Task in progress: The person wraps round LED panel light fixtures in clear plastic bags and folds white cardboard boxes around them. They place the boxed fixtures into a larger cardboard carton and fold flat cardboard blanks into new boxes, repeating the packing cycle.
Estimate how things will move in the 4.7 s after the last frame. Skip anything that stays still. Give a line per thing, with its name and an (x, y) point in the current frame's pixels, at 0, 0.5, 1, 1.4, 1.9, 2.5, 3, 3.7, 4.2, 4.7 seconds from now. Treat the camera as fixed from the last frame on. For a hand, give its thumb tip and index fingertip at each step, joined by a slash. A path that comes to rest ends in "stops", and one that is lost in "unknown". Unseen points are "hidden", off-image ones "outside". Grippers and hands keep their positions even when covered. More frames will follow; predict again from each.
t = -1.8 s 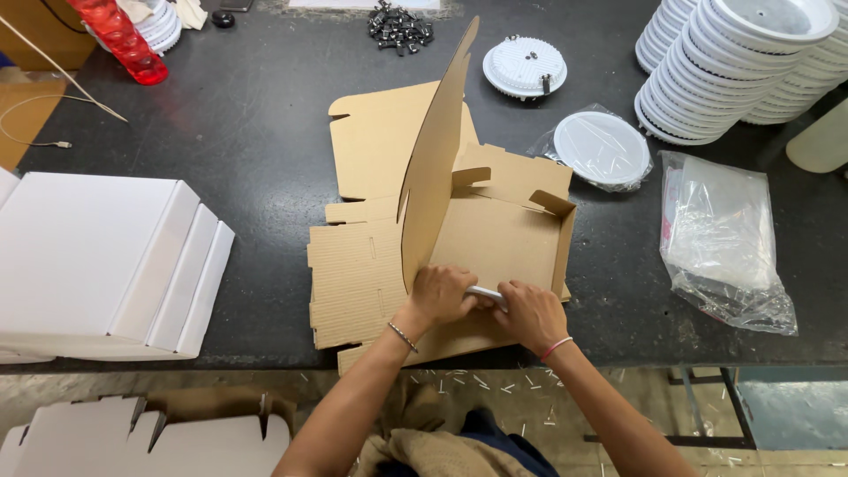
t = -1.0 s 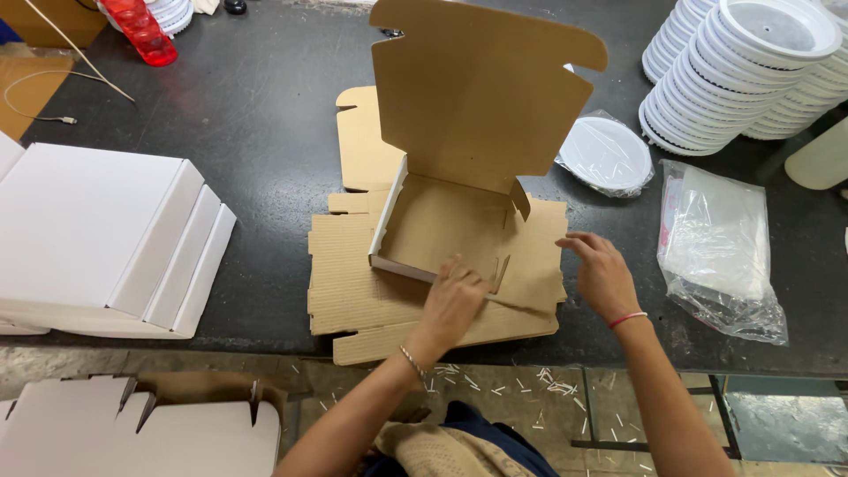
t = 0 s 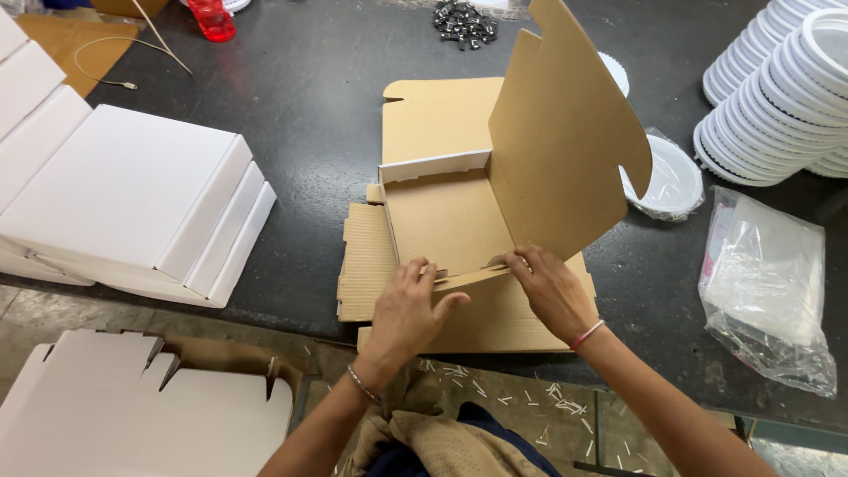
white cardboard box: (457, 219) (455, 218) (455, 214) (452, 218) (450, 211) (445, 215) (460, 248) (463, 233) (469, 229) (468, 254)
round LED light in clear bag: (665, 176) (665, 176) (665, 176) (665, 176) (665, 176) (669, 166) (597, 249) (457, 263) stops
left hand: (464, 298)/(433, 268) (452, 271)/(429, 274) (451, 260)/(446, 253) (473, 276)/(444, 273) (490, 271)/(462, 267) (458, 286)/(451, 259) (459, 318)/(463, 313) (388, 236)/(362, 208) (391, 140)/(381, 120) (383, 254)/(402, 227)
right hand: (530, 279)/(513, 257) (515, 253)/(499, 250) (490, 262)/(473, 241) (471, 278)/(479, 258) (484, 265)/(492, 242) (649, 182)/(650, 181) (648, 238)/(635, 236) (554, 225)/(550, 219) (554, 139)/(576, 142) (560, 249)/(540, 228)

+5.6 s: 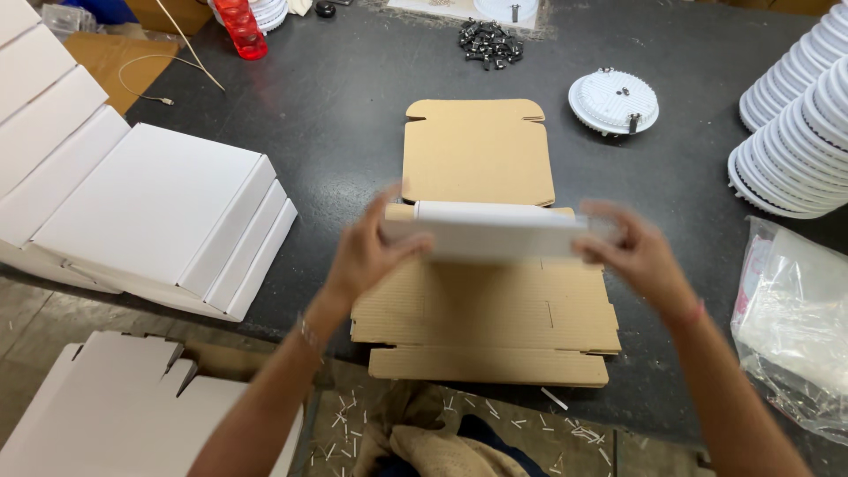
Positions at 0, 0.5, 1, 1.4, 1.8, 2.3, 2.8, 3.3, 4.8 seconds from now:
white cardboard box: (488, 233) (492, 177) (495, 172) (493, 172) (493, 172) (493, 170) (492, 174) (490, 178) (479, 176)
left hand: (430, 248)/(403, 188) (420, 142)/(419, 129) (429, 104)/(424, 106) (429, 103)/(425, 105) (427, 103)/(424, 102) (423, 105)/(422, 103) (423, 129)/(418, 120) (420, 183)/(419, 143) (547, 408)/(557, 359)
right hand: (585, 248)/(587, 214) (591, 151)/(588, 135) (595, 122)/(592, 119) (591, 130)/(590, 116) (590, 129)/(584, 112) (586, 132)/(583, 114) (587, 144)/(581, 124) (561, 158)/(572, 145) (502, 115)/(507, 133)

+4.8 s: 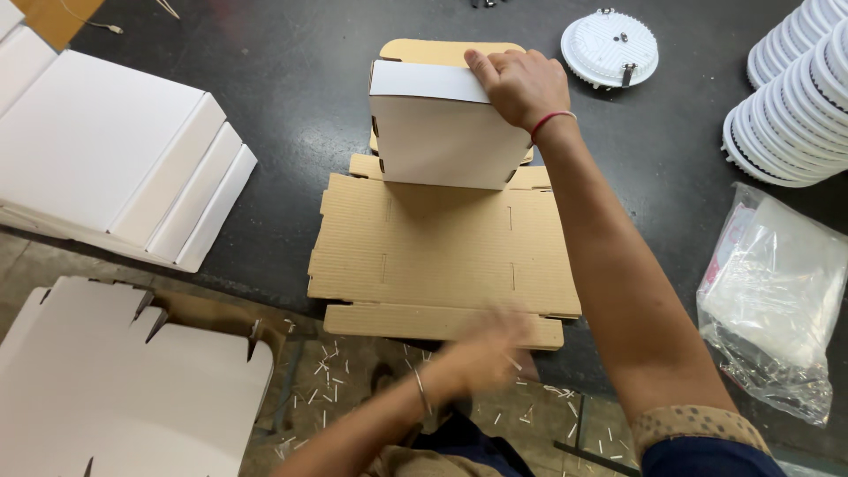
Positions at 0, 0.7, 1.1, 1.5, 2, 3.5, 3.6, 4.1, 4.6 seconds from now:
white cardboard box: (450, 126) (452, 216) (394, 192) (167, 114) (123, 113) (89, 120) stops
left hand: (509, 365)/(524, 319) (436, 247)/(429, 235) (365, 259)/(359, 239) (224, 283)/(240, 266) (230, 297)/(242, 286) (349, 290)/(341, 281) (346, 292)/(337, 287) (344, 288)/(333, 270) (439, 321)/(415, 280)
right hand: (476, 56)/(485, 78) (541, 156)/(533, 164) (477, 205)/(457, 200) (222, 136)/(253, 135) (171, 127)/(238, 111) (614, 287)/(622, 272) (636, 305)/(612, 289) (544, 292)/(545, 281) (520, 298)/(529, 275)

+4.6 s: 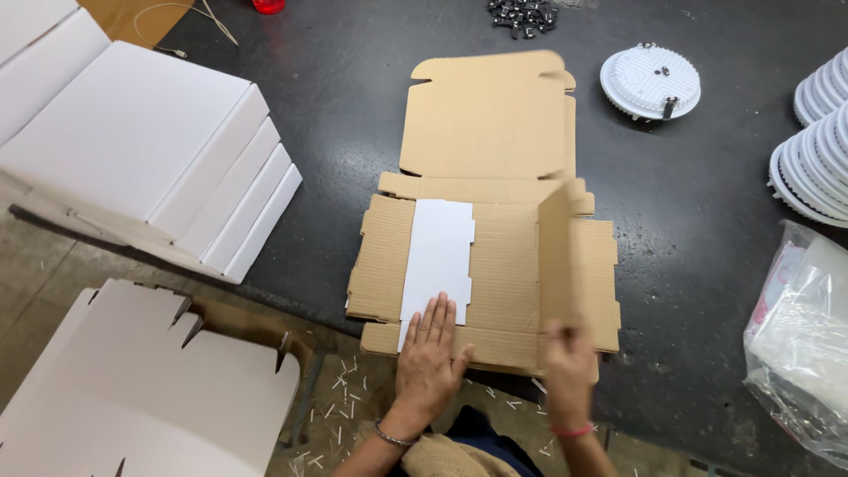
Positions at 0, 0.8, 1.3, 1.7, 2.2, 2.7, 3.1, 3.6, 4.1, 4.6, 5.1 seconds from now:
foldable cardboard box blank: (484, 245) (491, 236) (493, 243) (495, 242) (491, 248) (489, 250) (488, 254) (491, 255) (508, 235) (511, 265) (506, 266)
left hand: (470, 345)/(448, 302) (436, 197)/(424, 200) (456, 233)/(455, 208) (475, 220)/(466, 218) (424, 172)/(428, 193) (324, 273)/(345, 275) (460, 401)/(454, 355) (422, 342)/(418, 309) (377, 210)/(396, 200) (429, 186)/(446, 191) (415, 178)/(446, 189)
right hand: (554, 327)/(564, 303) (562, 219)/(555, 217) (538, 240)/(547, 216) (532, 222)/(536, 221) (558, 217)/(551, 212) (655, 321)/(615, 319) (501, 414)/(507, 382) (481, 408)/(485, 364) (520, 324)/(510, 317) (526, 364)/(518, 357) (530, 370)/(515, 362)

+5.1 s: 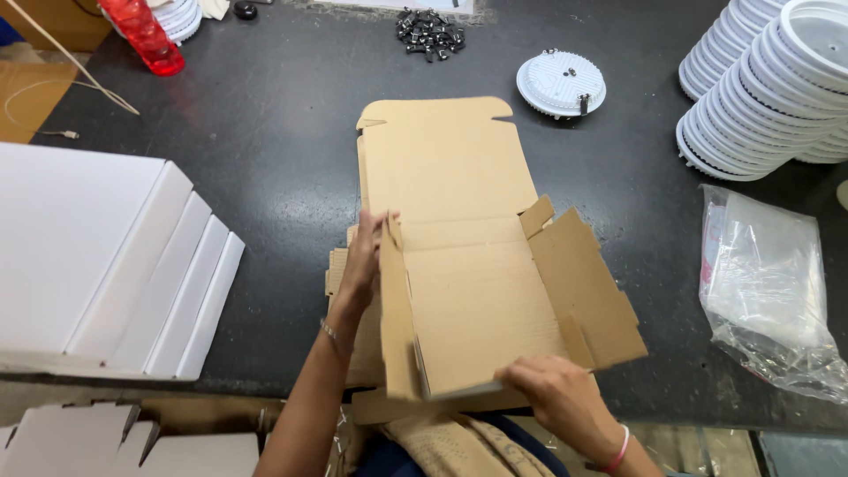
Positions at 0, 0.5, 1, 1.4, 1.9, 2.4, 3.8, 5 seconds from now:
foldable cardboard box blank: (474, 285) (481, 287) (473, 285) (476, 275) (485, 276) (482, 269) (501, 281) (459, 240)
left hand: (364, 218)/(397, 221) (374, 239)/(403, 252) (401, 257)/(391, 241) (413, 260)/(401, 247) (423, 258)/(394, 237) (406, 263)/(376, 254) (384, 231)/(387, 194) (410, 301)/(419, 291)
right hand: (523, 384)/(506, 380) (515, 380)/(500, 376) (514, 363)/(499, 361) (490, 372)/(445, 355) (480, 374)/(487, 364) (451, 344)/(449, 320) (542, 314)/(537, 291) (525, 313)/(522, 309)

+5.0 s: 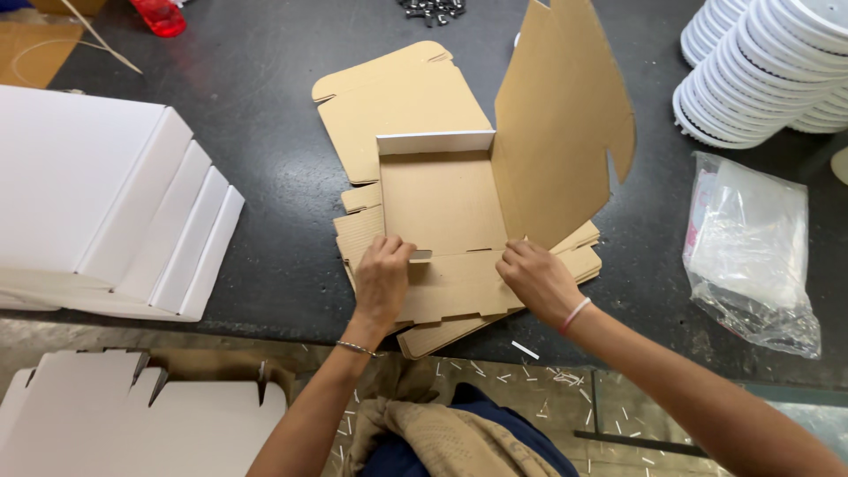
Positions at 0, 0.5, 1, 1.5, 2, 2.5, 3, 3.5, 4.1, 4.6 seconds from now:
foldable cardboard box blank: (453, 201) (450, 202) (450, 200) (451, 189) (450, 189) (452, 192) (418, 184) (420, 202) (417, 249) (437, 223)
stack of flat cardboard blanks: (371, 219) (371, 219) (371, 219) (371, 219) (371, 219) (371, 219) (371, 219) (371, 219) (507, 204) (519, 220)
left hand: (403, 258)/(412, 248) (441, 324)/(423, 256) (438, 275)/(418, 257) (425, 224)/(418, 210) (442, 256)/(430, 233) (453, 256)/(436, 250) (463, 222)/(457, 203) (431, 277)/(430, 282) (489, 296)/(491, 292) (471, 298)/(480, 292)
right hand: (515, 273)/(513, 269) (496, 239)/(491, 237) (513, 268)/(490, 243) (510, 223)/(487, 211) (487, 252)/(477, 227) (466, 256)/(480, 240) (465, 261)/(475, 233) (558, 207)/(563, 212) (519, 156)/(521, 146) (539, 196)/(543, 180)

